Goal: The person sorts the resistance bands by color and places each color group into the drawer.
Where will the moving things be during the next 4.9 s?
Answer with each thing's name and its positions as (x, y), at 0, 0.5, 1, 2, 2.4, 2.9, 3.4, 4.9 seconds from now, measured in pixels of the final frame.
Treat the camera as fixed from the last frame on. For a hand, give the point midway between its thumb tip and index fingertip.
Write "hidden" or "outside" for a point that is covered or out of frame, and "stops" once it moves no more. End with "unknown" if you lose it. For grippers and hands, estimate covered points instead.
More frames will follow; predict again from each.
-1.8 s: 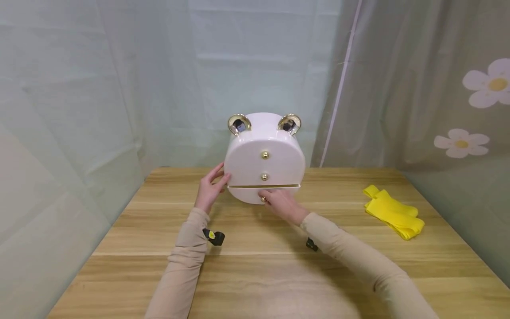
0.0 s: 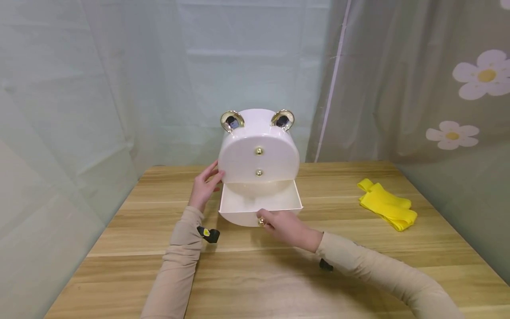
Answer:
yellow resistance band: (388, 206) (388, 206) (388, 206) (388, 206) (388, 206) (388, 206) (401, 205) (366, 175)
right hand: (253, 221) (254, 218) (260, 216) (342, 186) (376, 200) (406, 213) (403, 203) (358, 162)

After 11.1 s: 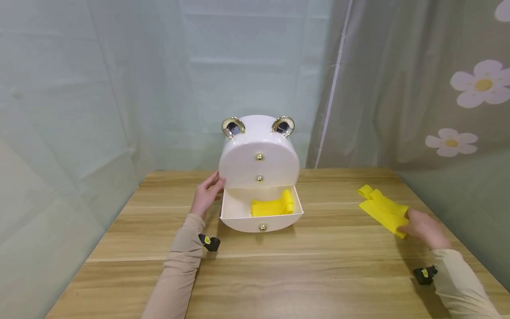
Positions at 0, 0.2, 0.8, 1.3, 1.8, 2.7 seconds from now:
yellow resistance band: (390, 206) (386, 212) (381, 203) (364, 189) (324, 177) (245, 197)
right hand: (397, 225) (396, 217) (388, 188) (368, 172) (330, 159) (246, 180)

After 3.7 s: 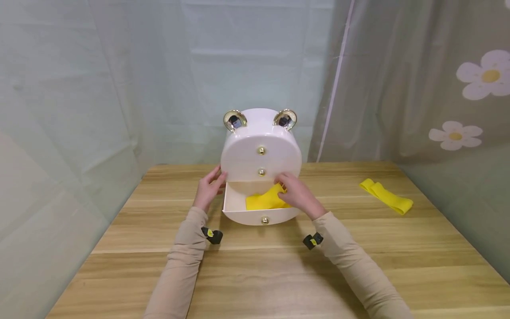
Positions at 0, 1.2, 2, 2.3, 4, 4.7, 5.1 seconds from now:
right hand: (268, 189) (278, 189) (308, 187) (321, 190) (401, 209) unknown

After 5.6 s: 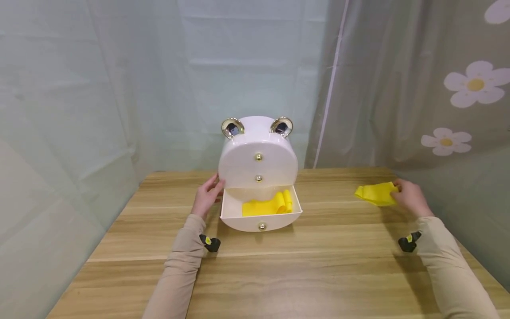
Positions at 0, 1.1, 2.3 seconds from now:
yellow resistance band: (378, 193) (349, 176) (280, 170)
right hand: (386, 188) (351, 164) (281, 157)

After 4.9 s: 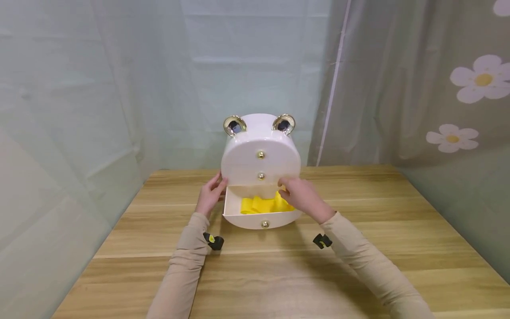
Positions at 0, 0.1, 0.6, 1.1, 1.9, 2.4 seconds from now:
right hand: (271, 191) (271, 190) (253, 222) (256, 228) (253, 219) (252, 211)

